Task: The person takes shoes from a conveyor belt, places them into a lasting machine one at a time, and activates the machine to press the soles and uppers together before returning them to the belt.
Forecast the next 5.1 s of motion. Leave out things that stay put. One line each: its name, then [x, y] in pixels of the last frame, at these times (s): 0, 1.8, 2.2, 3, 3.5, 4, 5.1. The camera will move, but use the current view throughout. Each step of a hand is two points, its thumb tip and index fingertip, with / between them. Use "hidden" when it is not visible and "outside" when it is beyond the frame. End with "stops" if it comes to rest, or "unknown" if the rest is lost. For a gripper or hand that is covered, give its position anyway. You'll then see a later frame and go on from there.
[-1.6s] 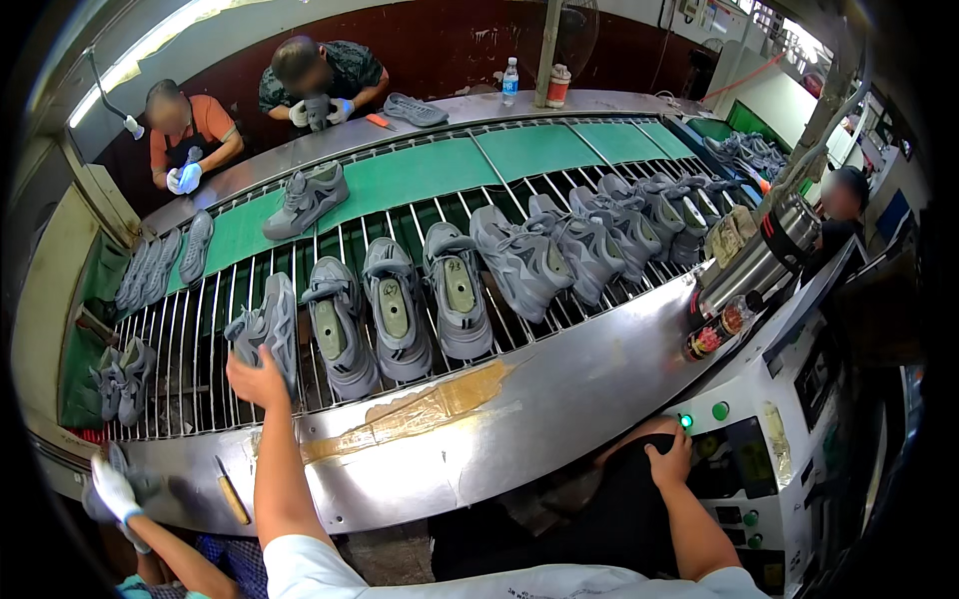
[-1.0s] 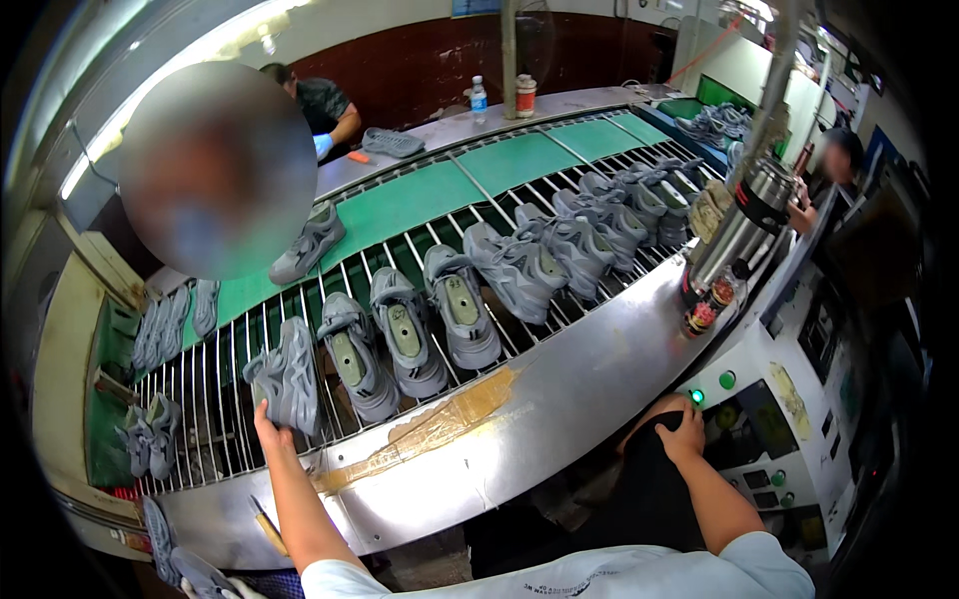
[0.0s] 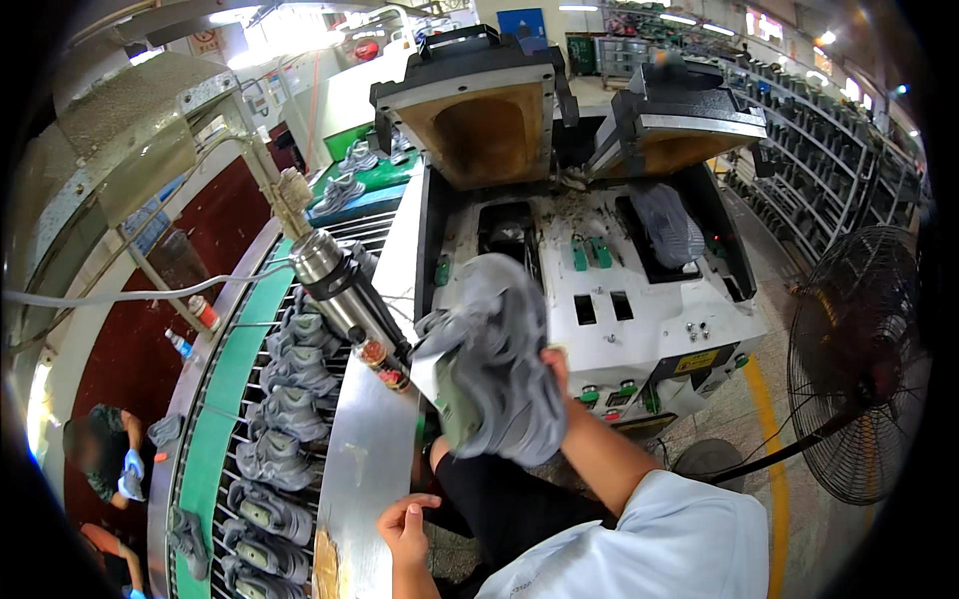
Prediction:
grey sneaker on a green last: [491, 359] [510, 232] [500, 239] [503, 245] hidden hidden hidden
grey sneaker on a green last: [667, 225] [667, 225] [667, 225] [669, 225] [694, 216] [625, 293] outside
left hand: [414, 504]/[422, 498] [373, 529]/[377, 534] [376, 527]/[372, 527] [391, 511]/[396, 507] [378, 579]/[377, 579] [498, 541]/[473, 514] outside
right hand: [538, 351]/[492, 351] [488, 264]/[509, 237] [512, 289]/[519, 253] [659, 229]/[681, 209] [690, 240]/[724, 220] [640, 350]/[639, 311] [553, 439]/[555, 436]

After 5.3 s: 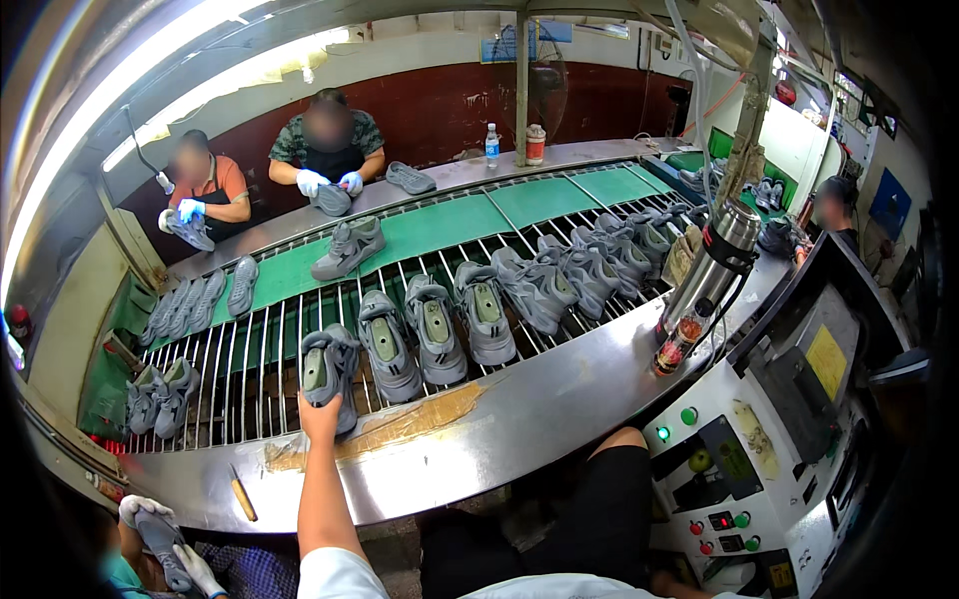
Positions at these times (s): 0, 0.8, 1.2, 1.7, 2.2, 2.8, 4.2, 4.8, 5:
grey sneaker on a green last: [328, 374] [344, 353] stops
grey sneaker on a green last: hidden hidden hidden [309, 254] [309, 254] [309, 241] [237, 365] [566, 516] [668, 521]
left hand: [336, 398]/[308, 386] [364, 444]/[348, 434] [363, 443]/[350, 436] [362, 445]/[349, 438] [280, 361]/[280, 365] [285, 277]/[266, 266] [215, 388]/[207, 394] [467, 577]/[457, 540] [571, 559]/[548, 510]
right hand: [651, 572]/[653, 571] [636, 573]/[636, 580] [634, 572]/[635, 577] [641, 573]/[646, 574] [599, 438]/[599, 435] [574, 417]/[575, 413] [568, 410]/[566, 406] [570, 567]/[574, 498] [643, 554]/[658, 481]

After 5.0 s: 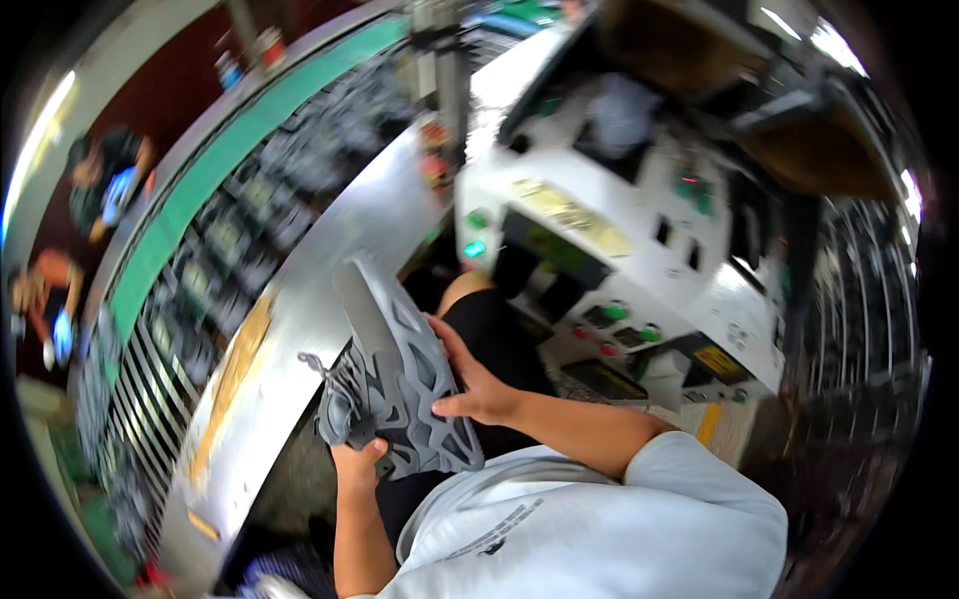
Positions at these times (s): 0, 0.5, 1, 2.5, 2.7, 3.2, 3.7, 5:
grey sneaker on a green last: [620, 112] [620, 112] [620, 112] [620, 112] [605, 114] [646, 109] [345, 286] [189, 330]
grey sneaker on a green last: [397, 374] [733, 266] [761, 217] [761, 225] stops
left hand: [384, 440]/[352, 394] [428, 317]/[431, 319] [312, 312]/[317, 317] [322, 339]/[324, 347] [277, 420]/[280, 428] [283, 448]/[283, 451] [322, 387]/[325, 335] [176, 418]/[168, 410]
right hand: [435, 414]/[425, 317] [747, 296]/[763, 250] [770, 183]/[785, 186] [590, 150]/[607, 130] [593, 81]/[625, 69] [632, 110]/[678, 107] [407, 318]/[391, 254] [329, 329]/[323, 325]

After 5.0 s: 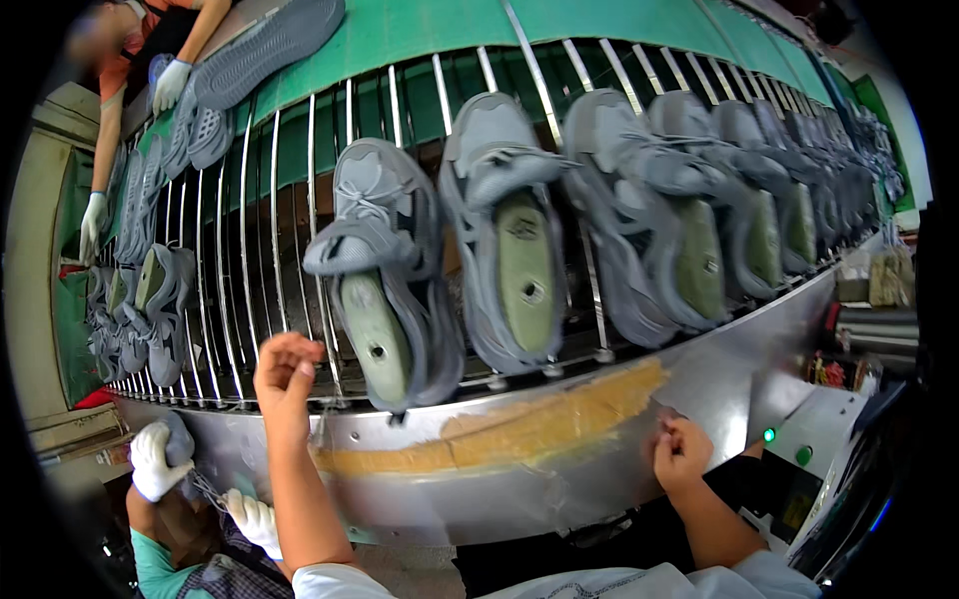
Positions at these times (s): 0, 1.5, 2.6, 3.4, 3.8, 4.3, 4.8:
grey sneaker on a green last: [817, 551] [817, 551] [817, 551] [817, 551] [817, 551] [826, 529] hidden
grey sneaker on a green last: [267, 51] [336, 536] [853, 502] [878, 457] hidden hidden hidden
left hand: [313, 360]/[298, 327] [328, 543]/[339, 506] [674, 452]/[679, 449] [630, 420]/[630, 417] [781, 435]/[773, 416] [780, 442]/[777, 434] [704, 530]/[709, 507]
right hand: [670, 435]/[673, 430] [659, 435]/[666, 436] [854, 512]/[859, 493] [880, 436]/[879, 443] [817, 542]/[827, 545] [829, 532]/[828, 545] unknown

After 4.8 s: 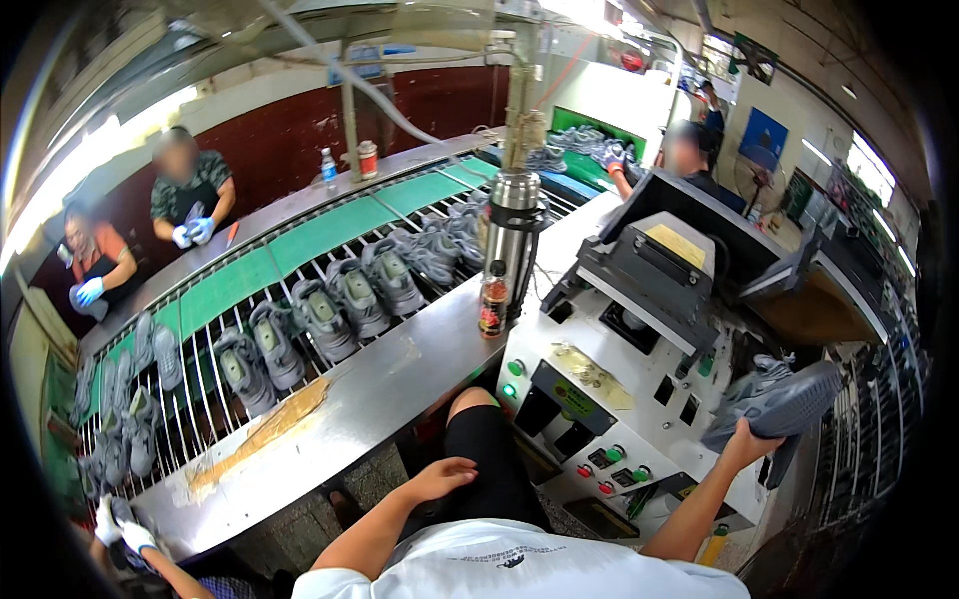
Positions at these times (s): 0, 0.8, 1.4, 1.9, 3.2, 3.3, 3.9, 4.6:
grey sneaker on a green last: [775, 404] [229, 500] [199, 388] [211, 390] stops
left hand: [473, 473]/[477, 462] [266, 535]/[234, 527] [223, 414]/[204, 411] outside [228, 568]/[216, 540] [220, 572]/[209, 543] [169, 582]/[161, 546] [160, 464]/[169, 462]
right hand: [750, 416]/[780, 415] [343, 515]/[331, 513] [556, 508]/[553, 504] [554, 502]/[551, 497] [568, 545]/[568, 541] [568, 546]/[568, 542] [567, 550]/[569, 548] [564, 554]/[567, 551]

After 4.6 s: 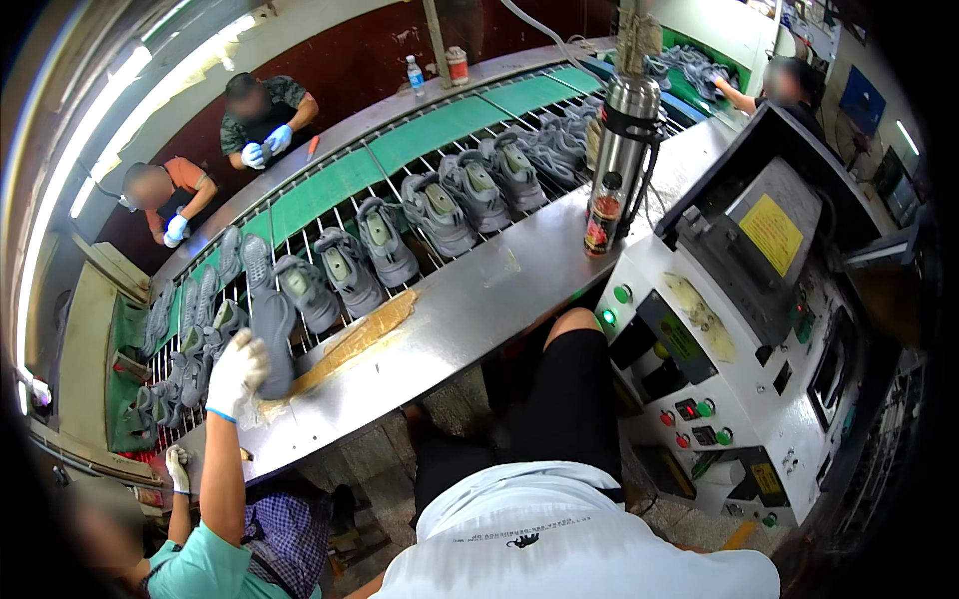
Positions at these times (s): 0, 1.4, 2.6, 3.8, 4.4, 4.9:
grey sneaker on a green last: [273, 341] [302, 366] [872, 417] [857, 385] [857, 385] hidden
left hand: [252, 361]/[262, 358] [272, 374]/[294, 356] [516, 308]/[513, 301] [680, 435]/[676, 435] [558, 331]/[561, 330] [424, 344]/[423, 347]
right hand: [626, 501]/[629, 499] [566, 394]/[567, 389] [873, 436]/[893, 425] [772, 539]/[764, 541] [684, 405]/[695, 393] [779, 226]/[808, 223]

